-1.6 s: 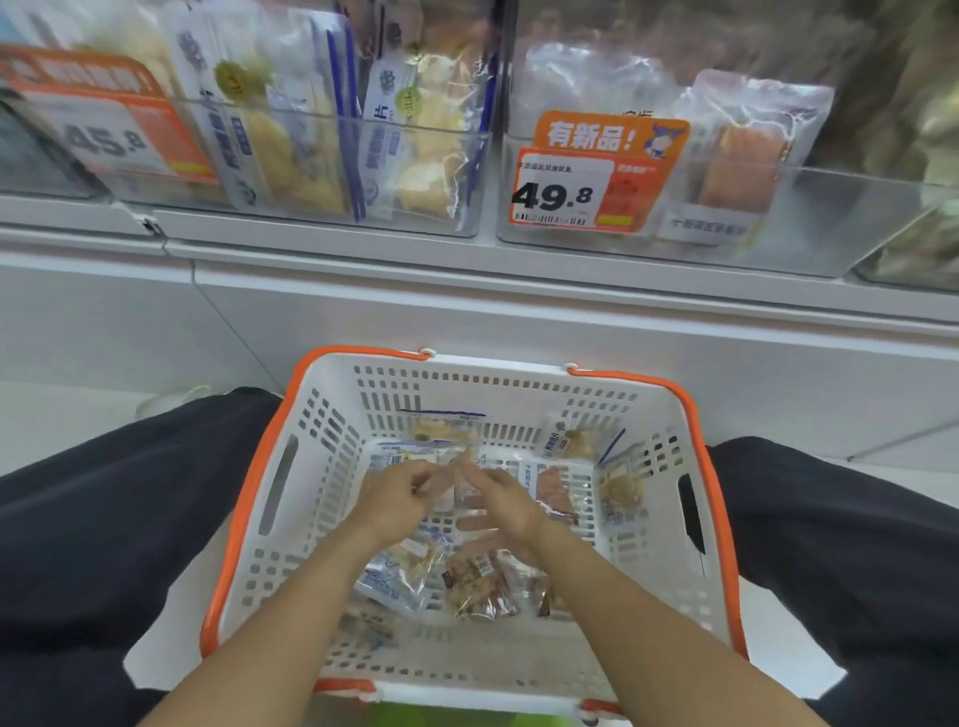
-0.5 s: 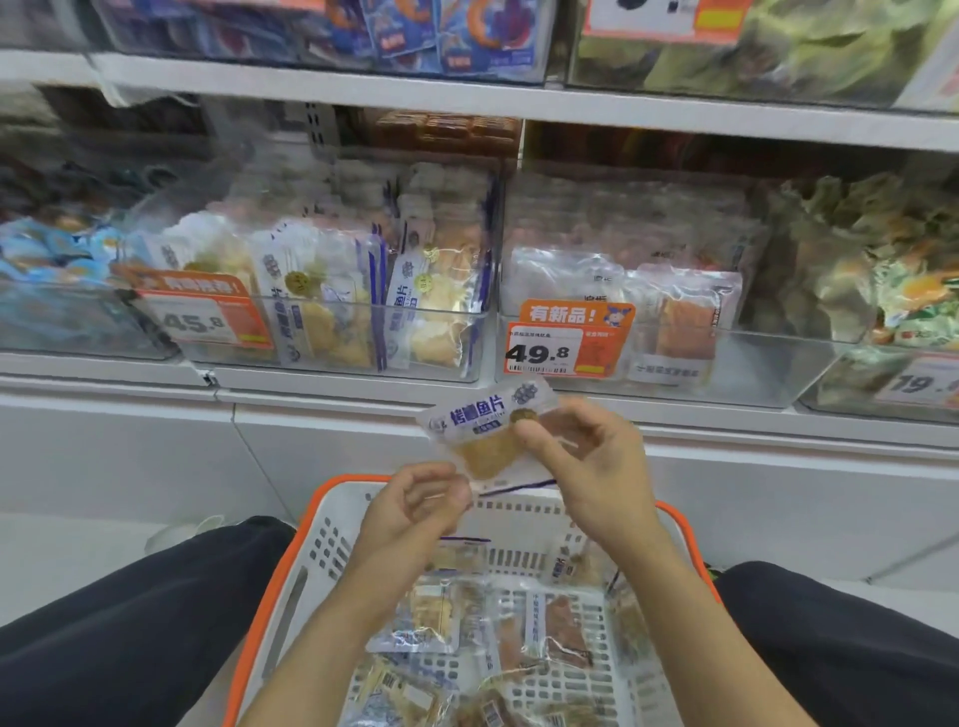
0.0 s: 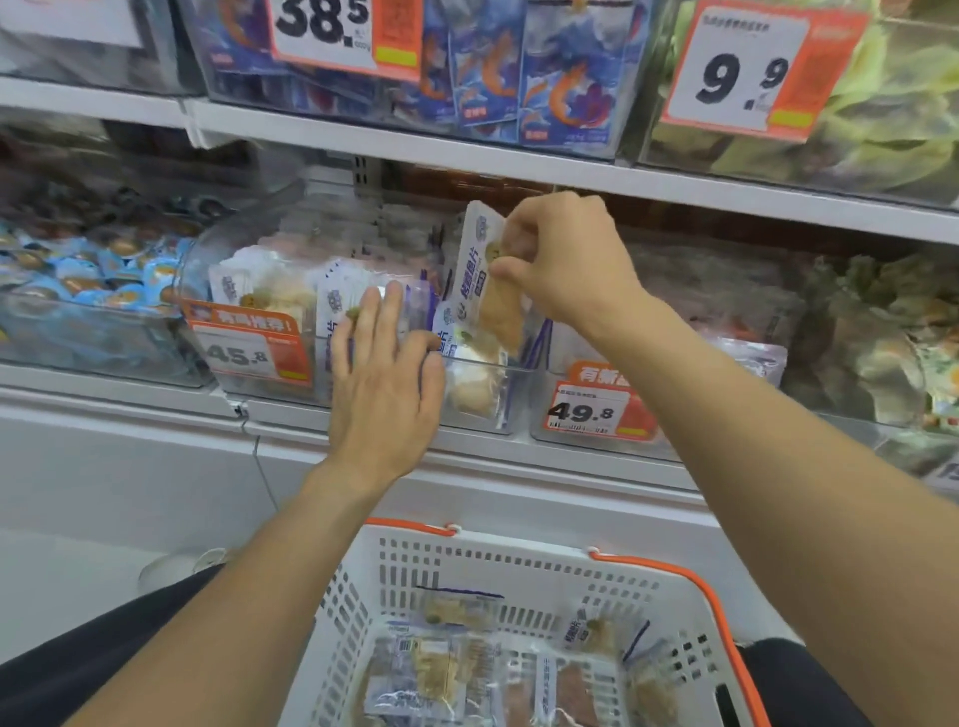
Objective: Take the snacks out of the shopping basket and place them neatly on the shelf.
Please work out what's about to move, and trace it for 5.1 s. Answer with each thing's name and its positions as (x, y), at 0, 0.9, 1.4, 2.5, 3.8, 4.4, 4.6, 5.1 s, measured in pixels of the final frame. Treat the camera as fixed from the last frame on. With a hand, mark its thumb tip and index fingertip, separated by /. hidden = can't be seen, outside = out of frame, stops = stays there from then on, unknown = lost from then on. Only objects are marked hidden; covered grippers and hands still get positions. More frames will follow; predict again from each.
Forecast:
white and blue fish snack packet: (491, 285) (475, 360) stops
clear packet of orange squid: outside outside outside (540, 561) (789, 326) hidden hidden hidden
left hand: (431, 356)/(433, 351) (455, 639)/(465, 654) outside (495, 566)/(484, 522) (663, 395)/(637, 376) (591, 500)/(601, 504) (467, 661)/(459, 690) outside
right hand: (490, 260)/(514, 256) (476, 657)/(472, 649) outside (565, 572)/(553, 562) (787, 324)/(777, 280) (702, 507)/(712, 490) (548, 663)/(567, 684) outside

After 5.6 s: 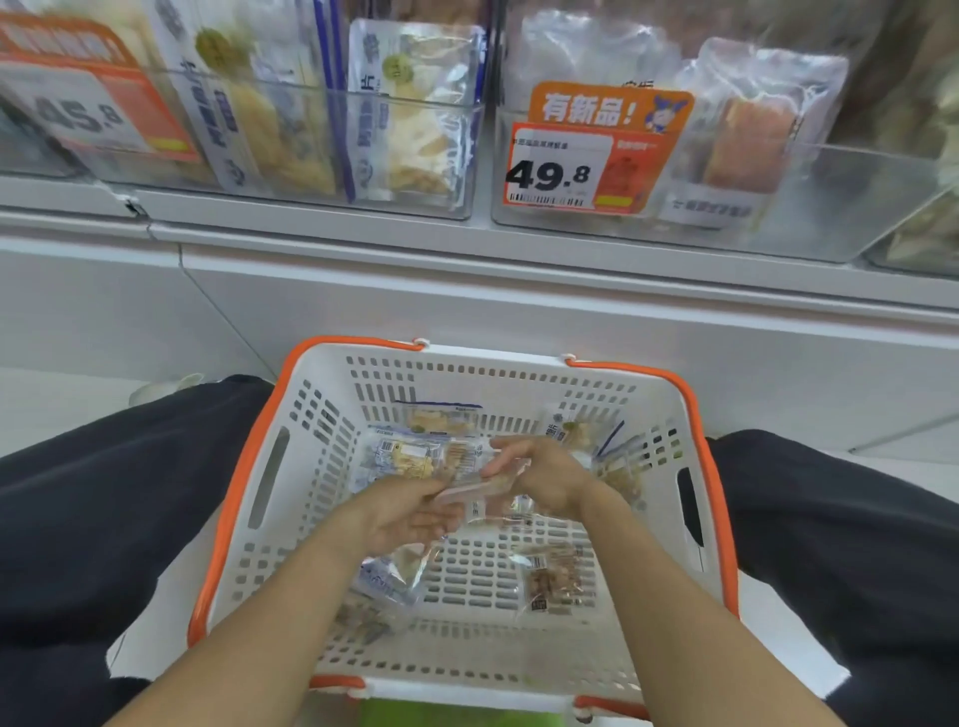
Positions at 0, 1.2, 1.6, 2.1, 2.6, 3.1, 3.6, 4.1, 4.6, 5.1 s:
clear packet of orange squid: (482, 492) outside (847, 118) (860, 89) (844, 111) stops
white and blue fish snack packet: (405, 459) (405, 459) (405, 459) (405, 459) (405, 459) (405, 459) (441, 485) (421, 433) (406, 280) outside
left hand: (455, 472)/(456, 501) (735, 127)/(735, 57) (695, 139)/(641, 140) (706, 123)/(669, 111) (489, 438)/(488, 426) (401, 518)/(378, 450) (433, 521)/(434, 469) (401, 434)/(410, 408) (409, 308)/(400, 290) (357, 148)/outside
right hand: (503, 495)/(485, 480) outside (896, 70)/(889, 49) (908, 68)/outside (532, 498)/(537, 477) (461, 543)/(446, 481) (425, 505)/(439, 478) (475, 457)/(438, 395) (448, 303)/(458, 283) outside

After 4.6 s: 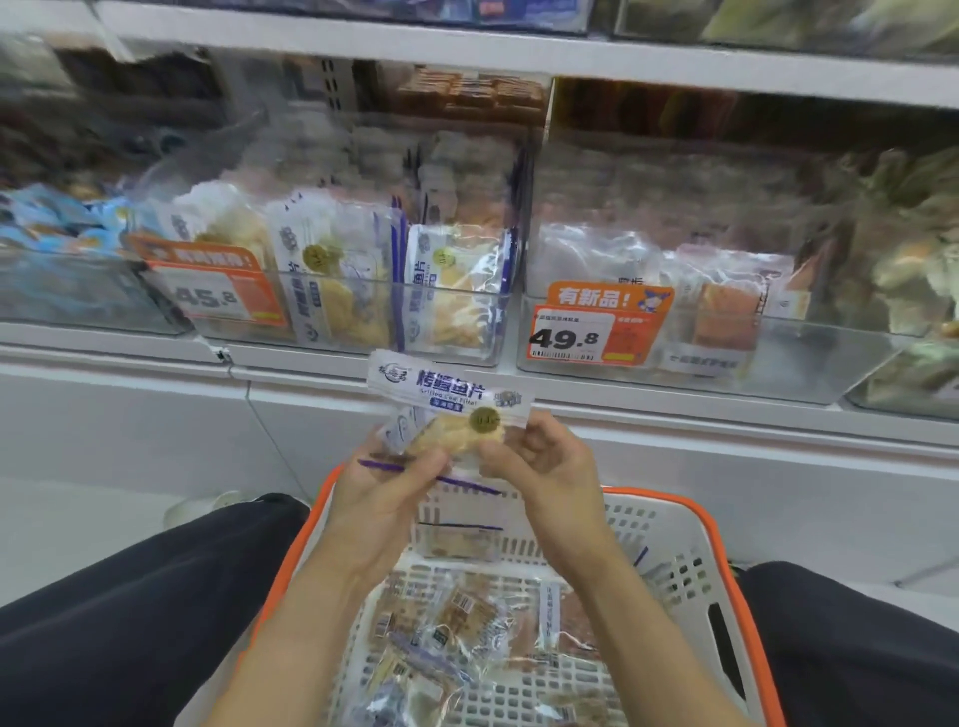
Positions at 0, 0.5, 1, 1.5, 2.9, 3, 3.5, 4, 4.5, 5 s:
white and blue fish snack packet: (447, 423) (436, 202) (445, 284) (455, 287) (455, 287) (455, 287) (455, 287) hidden hidden hidden
white and blue fish snack packet: (427, 657) (429, 646) (431, 639) (432, 633) (501, 511) (503, 497) (461, 164) (452, 293) (441, 274) (441, 274)
left hand: (448, 445)/(436, 425) (410, 318)/(376, 207) (411, 324)/(381, 217) (388, 629)/(394, 607) (457, 514)/(458, 503) (456, 509)/(457, 493) (395, 294)/(367, 249) (390, 297)/(381, 272) (387, 490)/(389, 505) outside/(395, 680)
right hand: (481, 442)/(489, 424) (478, 174)/(461, 136) (443, 263)/(472, 230) (453, 586)/(444, 579) (538, 505)/(544, 482) (529, 476)/(538, 460) (496, 187)/(481, 111) (457, 242)/(456, 215) (482, 433)/(478, 423) outside/(448, 704)

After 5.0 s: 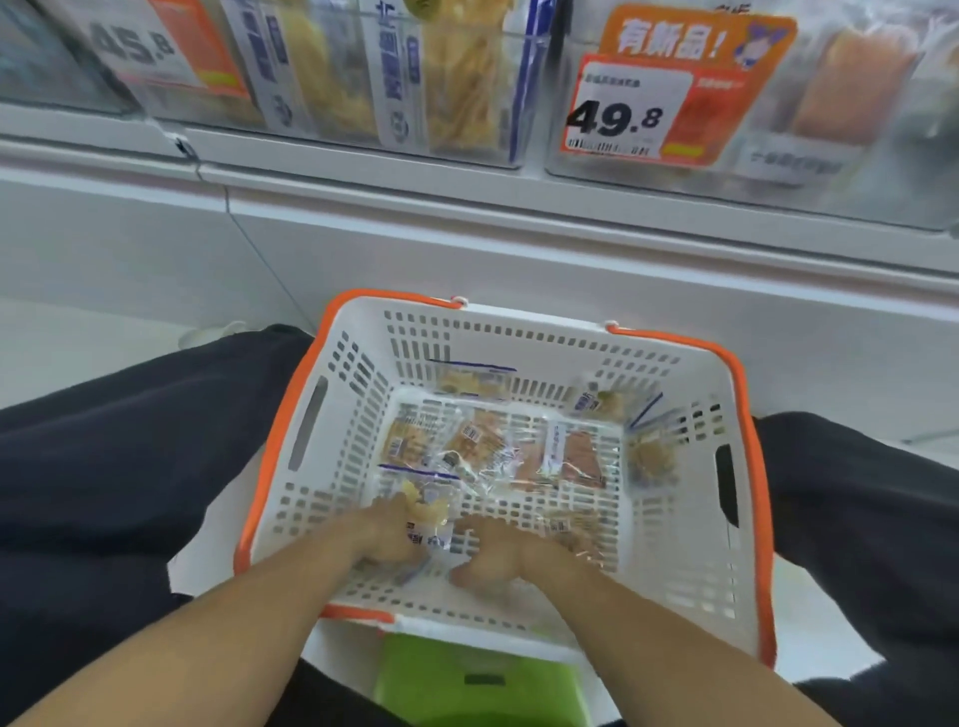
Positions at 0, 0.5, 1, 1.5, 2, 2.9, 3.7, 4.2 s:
white and blue fish snack packet: (420, 513) (476, 446) (464, 434) (479, 5) (449, 35) (451, 56) stops
clear packet of orange squid: (572, 535) (572, 535) (572, 535) (572, 535) (572, 537) (571, 539) (553, 523) (527, 443)
left hand: (431, 553)/(407, 498) (438, 439)/(417, 429) (452, 369)/(462, 334) (413, 141)/(399, 83) (391, 106)/outside (520, 538)/(516, 493) (513, 501)/(520, 523) (516, 421)/(512, 399)
right hand: (446, 572)/(455, 519) (480, 469)/(478, 463) (500, 400)/(496, 339) (556, 36)/outside (491, 2)/outside (573, 539)/(571, 477) (559, 503)/(557, 511) (561, 401)/(548, 371)

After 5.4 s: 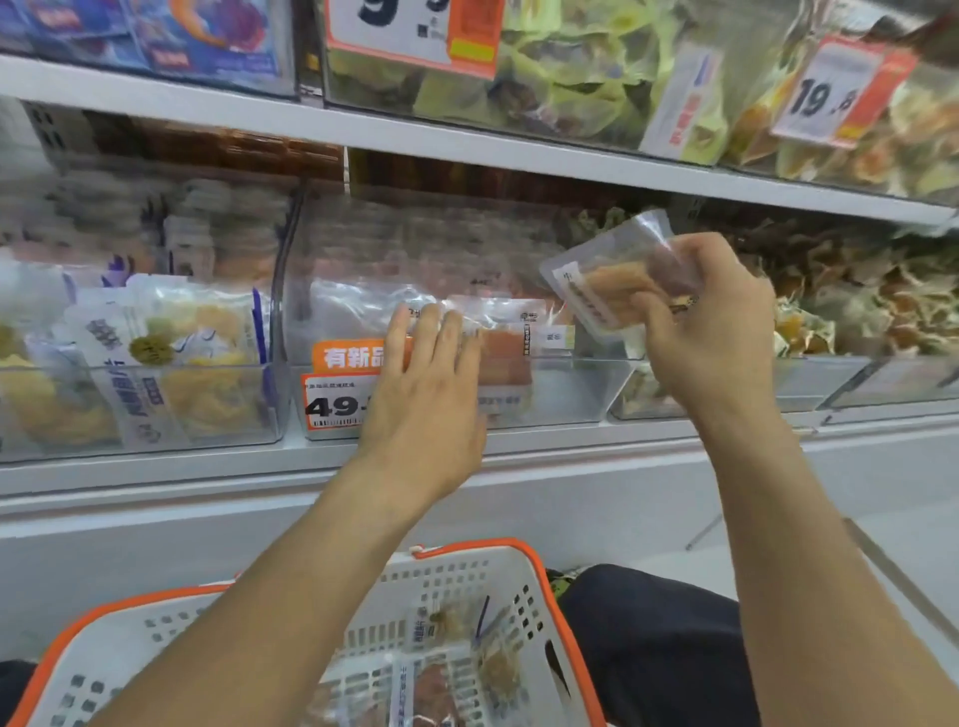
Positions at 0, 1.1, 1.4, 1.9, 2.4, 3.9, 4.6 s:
clear packet of orange squid: (617, 280) (559, 321) (559, 321) (559, 321) (559, 321) (559, 321) hidden
clear packet of orange squid: outside outside outside outside outside (638, 263) (559, 330)
left hand: (492, 401)/(475, 316) (395, 619)/(394, 616) outside outside outside (482, 348)/(468, 318) (460, 357)/(430, 344)
right hand: (641, 296)/(652, 263) (444, 608)/(443, 591) outside outside outside (644, 292)/(655, 259) (582, 304)/(582, 255)

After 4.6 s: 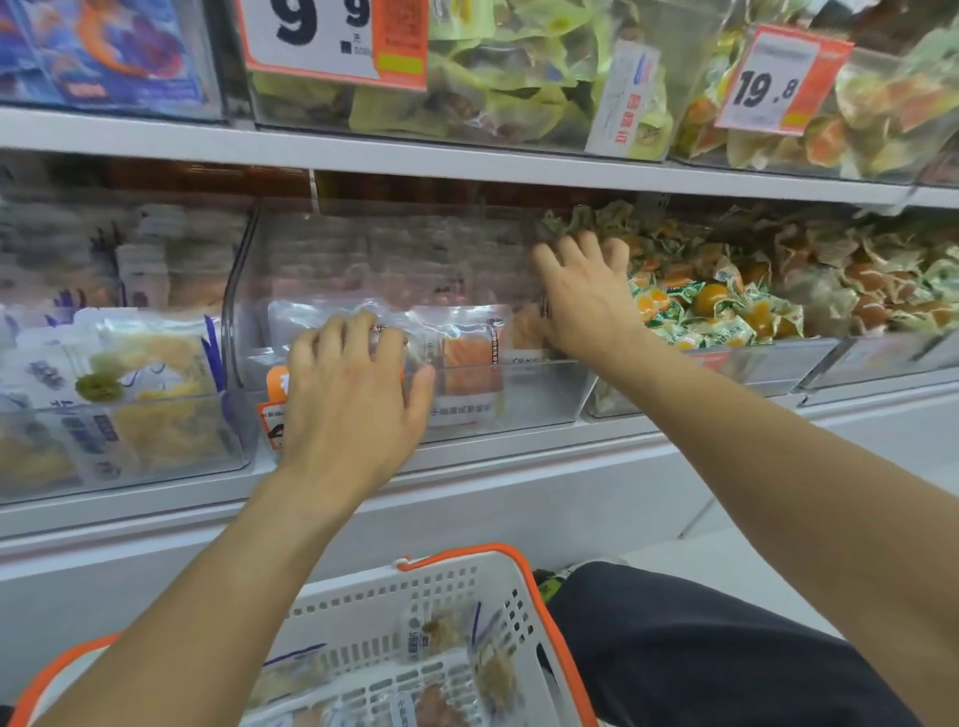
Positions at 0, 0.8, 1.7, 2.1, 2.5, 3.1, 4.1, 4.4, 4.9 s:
clear packet of reddish squid: (427, 708) (425, 725) outside (331, 674) (443, 525) (562, 275) (542, 340) stops
left hand: (421, 370)/(392, 358) outside/(318, 725) outside (308, 671)/(285, 698) (345, 548)/(341, 501) (426, 392)/(401, 343) (414, 422)/(412, 409) outside outside
right hand: (547, 306)/(543, 257) outside/(415, 710) outside (371, 657)/(372, 647) (453, 507)/(444, 509) (569, 274)/(561, 262) (466, 495)/(457, 475) outside outside

